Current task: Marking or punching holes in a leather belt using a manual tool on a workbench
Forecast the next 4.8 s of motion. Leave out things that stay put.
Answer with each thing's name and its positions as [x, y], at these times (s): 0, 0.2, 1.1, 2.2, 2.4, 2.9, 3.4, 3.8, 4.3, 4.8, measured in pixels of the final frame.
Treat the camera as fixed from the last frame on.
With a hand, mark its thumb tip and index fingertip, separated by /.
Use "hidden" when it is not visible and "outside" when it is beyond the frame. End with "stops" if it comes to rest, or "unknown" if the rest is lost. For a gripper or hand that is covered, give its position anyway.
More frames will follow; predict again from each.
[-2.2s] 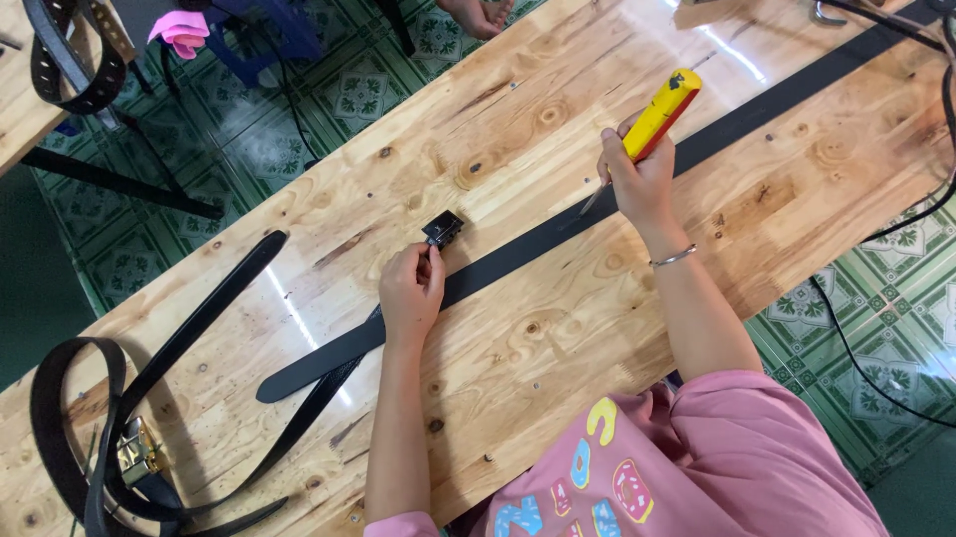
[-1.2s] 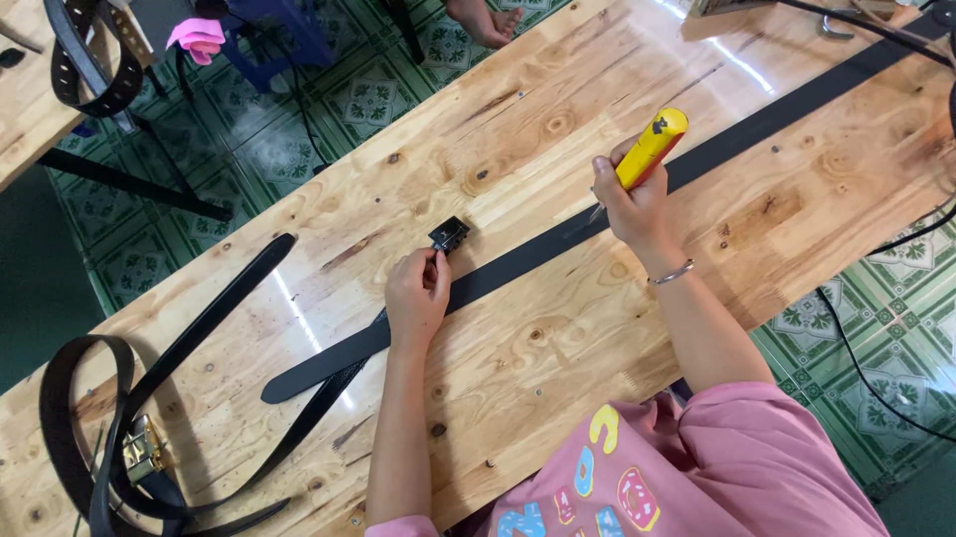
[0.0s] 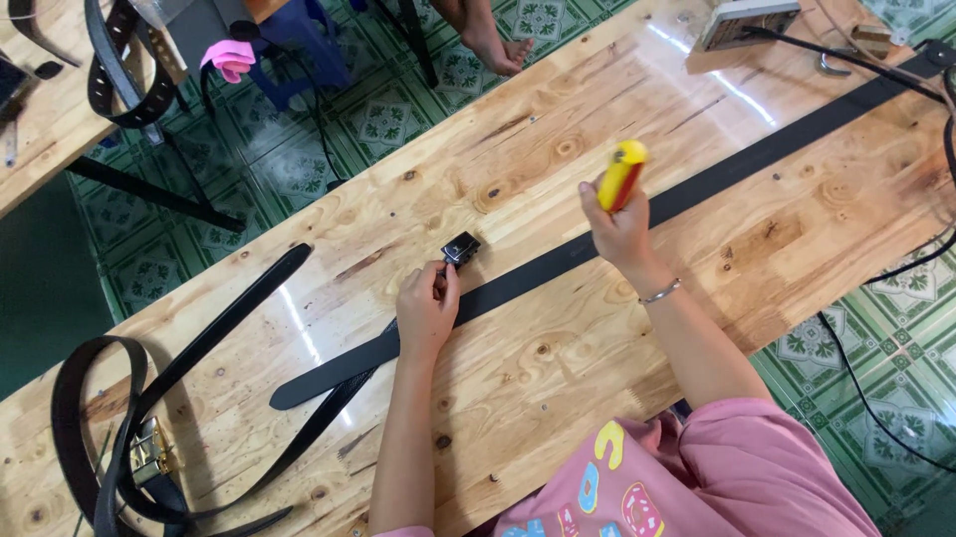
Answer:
yellow and red screwdriver: [615, 188] [655, 170] [636, 192] [612, 190] [699, 152] [738, 144] [745, 149] [729, 138] [761, 129] [783, 136]
long flat matte black belt with pin buckle: [618, 233] [618, 233] [591, 243] [562, 261] [550, 267] stops
left hand: [449, 269]/[451, 271] [453, 270]/[451, 273] [467, 279]/[455, 295] [488, 280]/[486, 281] [488, 281]/[485, 282] [484, 285]/[484, 278] [475, 282]/[481, 275] [475, 287]/[482, 283] stops
right hand: [586, 184]/[594, 195] [622, 162]/[631, 172] [616, 177]/[621, 183] [584, 182]/[591, 172] [677, 141]/[683, 133] [714, 124]/[724, 124] [726, 125]/[738, 120] [703, 124]/[715, 122] [738, 113]/[748, 111] [767, 118]/[774, 122]

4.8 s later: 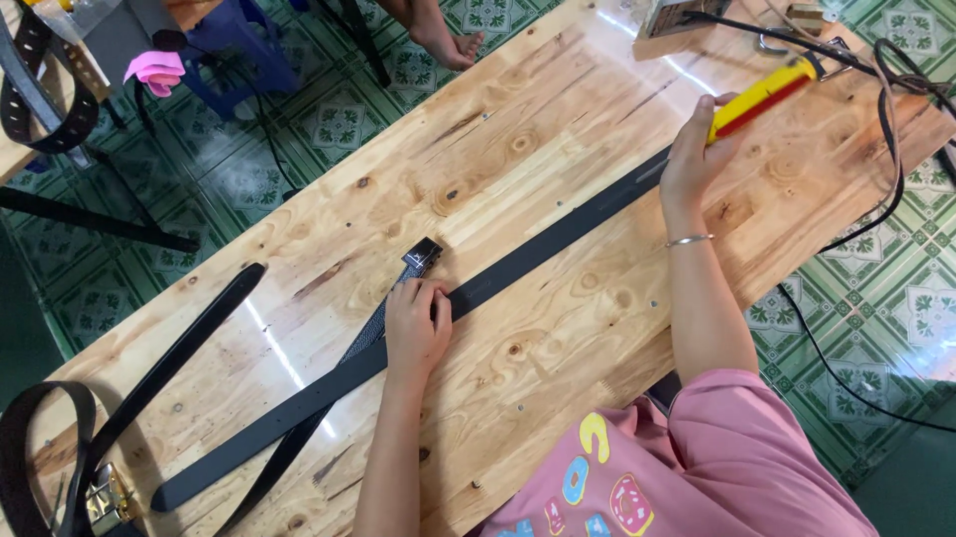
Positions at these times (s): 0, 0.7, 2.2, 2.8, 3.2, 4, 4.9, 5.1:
yellow and red screwdriver: [727, 119] [643, 144] [522, 217] [573, 184] [657, 133] [717, 119] [678, 130] [673, 143]
left hand: [438, 293]/[445, 292] [450, 287]/[443, 297] stops
right hand: [711, 102]/[718, 106] [609, 134]/[621, 136] [525, 203]/[522, 204] [554, 179]/[575, 164] [627, 125]/[636, 131] [703, 99]/[698, 114] [660, 123]/[659, 132] [645, 132]/[648, 139]

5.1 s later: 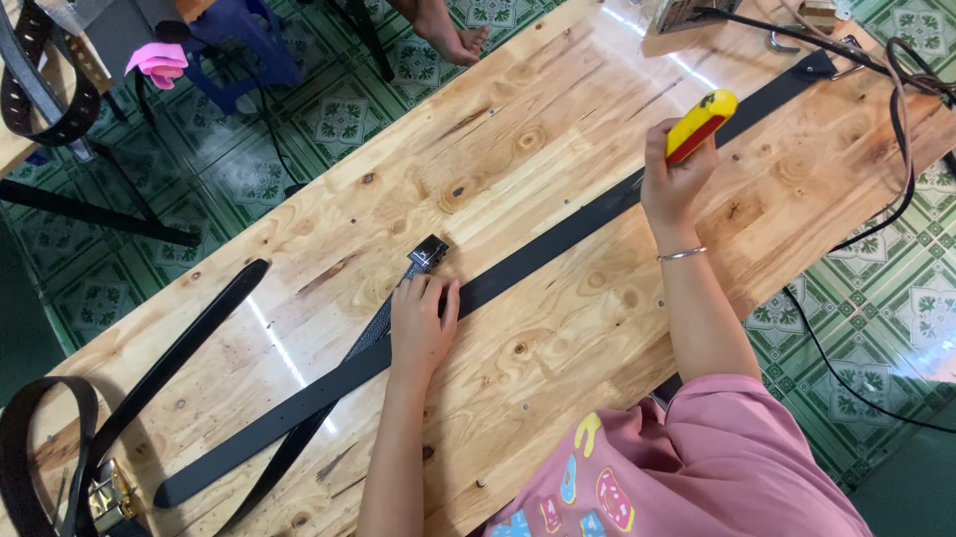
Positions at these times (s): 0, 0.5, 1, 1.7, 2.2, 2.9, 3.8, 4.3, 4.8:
yellow and red screwdriver: [684, 140] [686, 125] [693, 143] [699, 139] [673, 148] [681, 142] [727, 125] [746, 121] [710, 133]
right hand: [656, 129]/[658, 136] [647, 122]/[684, 120] [679, 121]/[682, 125] [708, 129]/[679, 126] [663, 147]/[651, 142] [676, 138]/[664, 132] [709, 105]/[725, 103] [732, 97]/[749, 99] [681, 115]/[700, 115]

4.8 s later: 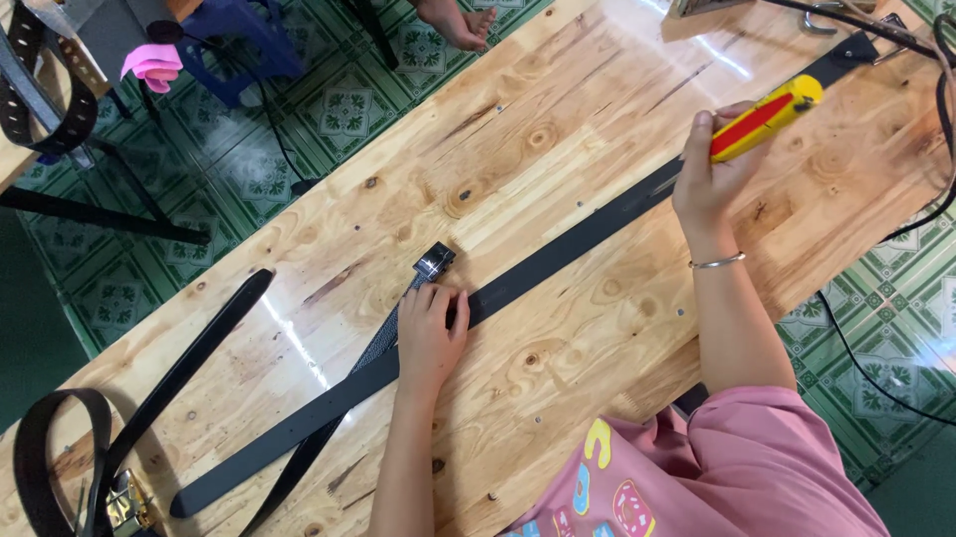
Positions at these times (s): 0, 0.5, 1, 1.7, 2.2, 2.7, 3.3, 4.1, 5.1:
yellow and red screwdriver: [739, 134] [723, 137] [677, 162] [694, 145] [746, 127] [723, 119] [746, 119] [743, 117] [730, 126]
right hand: [707, 114]/[728, 114] [689, 122]/[714, 112] [643, 163]/[662, 150] [670, 140]/[682, 129] [741, 114]/[741, 109] [700, 114]/[704, 107] [742, 103]/[739, 104] [736, 104]/[734, 105] [734, 97]/[726, 105]

